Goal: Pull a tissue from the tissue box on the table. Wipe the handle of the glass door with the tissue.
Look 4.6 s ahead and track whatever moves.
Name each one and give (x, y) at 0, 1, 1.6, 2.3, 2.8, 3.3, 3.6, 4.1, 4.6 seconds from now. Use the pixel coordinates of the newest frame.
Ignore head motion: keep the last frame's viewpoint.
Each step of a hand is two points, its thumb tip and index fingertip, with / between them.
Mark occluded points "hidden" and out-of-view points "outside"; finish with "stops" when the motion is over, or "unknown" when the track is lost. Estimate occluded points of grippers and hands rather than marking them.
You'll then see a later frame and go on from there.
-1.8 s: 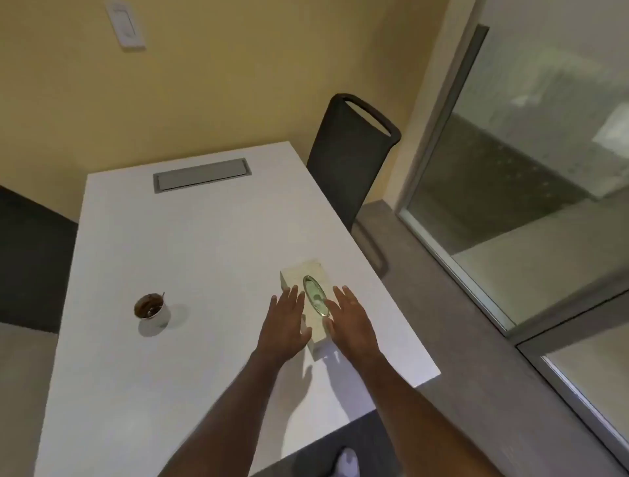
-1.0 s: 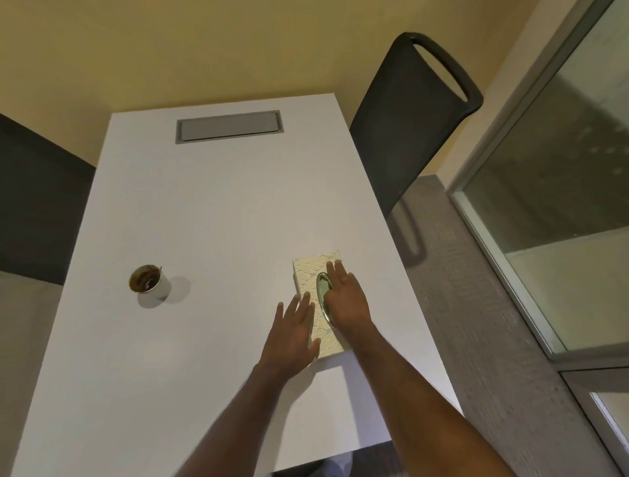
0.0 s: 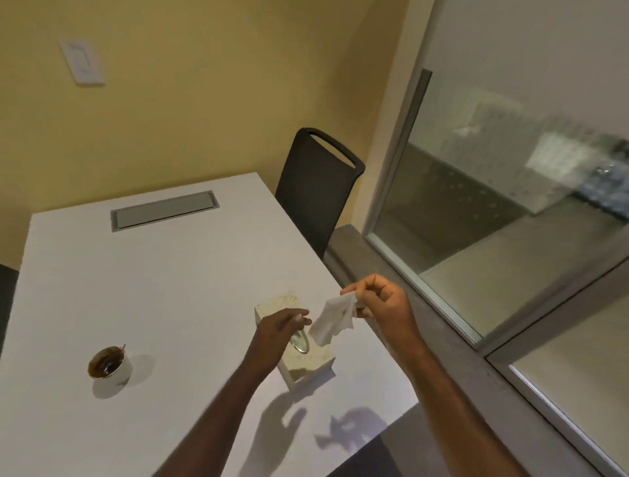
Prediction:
white paper tissue: (333, 318) outside outside outside outside outside outside outside hidden
left hand: (298, 319)/(306, 316) outside outside outside outside outside outside outside outside
right hand: (356, 292)/(355, 297) outside outside outside outside outside outside outside outside

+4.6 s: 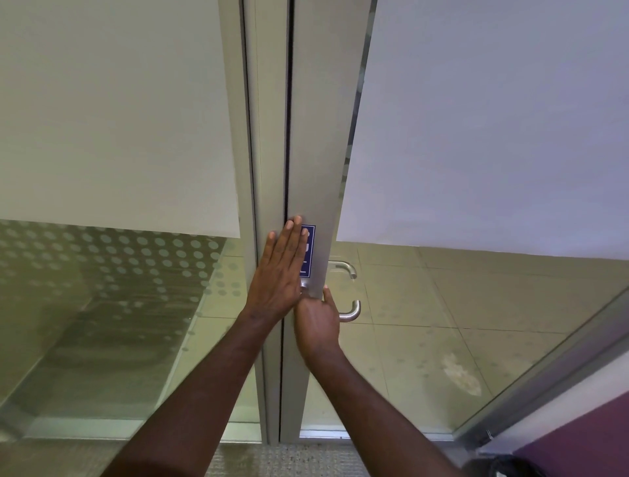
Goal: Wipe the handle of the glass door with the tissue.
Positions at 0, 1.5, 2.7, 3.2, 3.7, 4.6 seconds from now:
white paper tissue: hidden (353, 331) (354, 325) (298, 307) (294, 303) (294, 292)
left hand: (297, 271)/(300, 226) (297, 268)/(299, 227) (295, 268)/(299, 227) (281, 264)/(300, 229) (305, 262)/(292, 221) (282, 252)/(275, 220)
right hand: (304, 302)/(300, 293) (352, 325)/(347, 319) (363, 320)/(348, 306) (313, 320)/(308, 320) (313, 308)/(305, 307) (306, 302)/(301, 310)

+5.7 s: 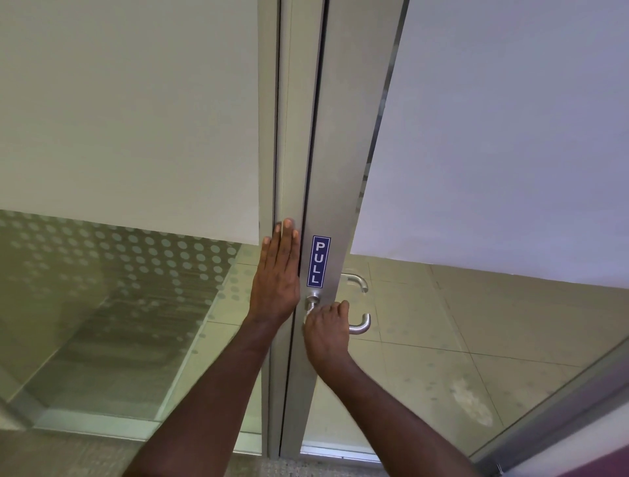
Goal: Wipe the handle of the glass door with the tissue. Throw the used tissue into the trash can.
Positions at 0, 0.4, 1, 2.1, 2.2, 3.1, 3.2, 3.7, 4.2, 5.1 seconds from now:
white paper tissue: (320, 319) (325, 325) (364, 308) (368, 316) (365, 314) (303, 315) (302, 316) (320, 323) (394, 335) outside
left hand: (288, 266)/(290, 228) (291, 263)/(289, 227) (299, 264)/(289, 228) (299, 267)/(290, 229) (299, 267)/(290, 229) (299, 267)/(290, 230) (298, 266)/(289, 229) (296, 267)/(290, 230) (303, 271)/(289, 230) (563, 424)/(552, 366)
right hand: (319, 320)/(323, 318) (341, 335)/(335, 324) (369, 309)/(360, 315) (368, 311)/(365, 310) (366, 309)/(366, 314) (314, 302)/(321, 302) (311, 300)/(320, 301) (338, 341)/(327, 325) (409, 352)/(400, 335) outside

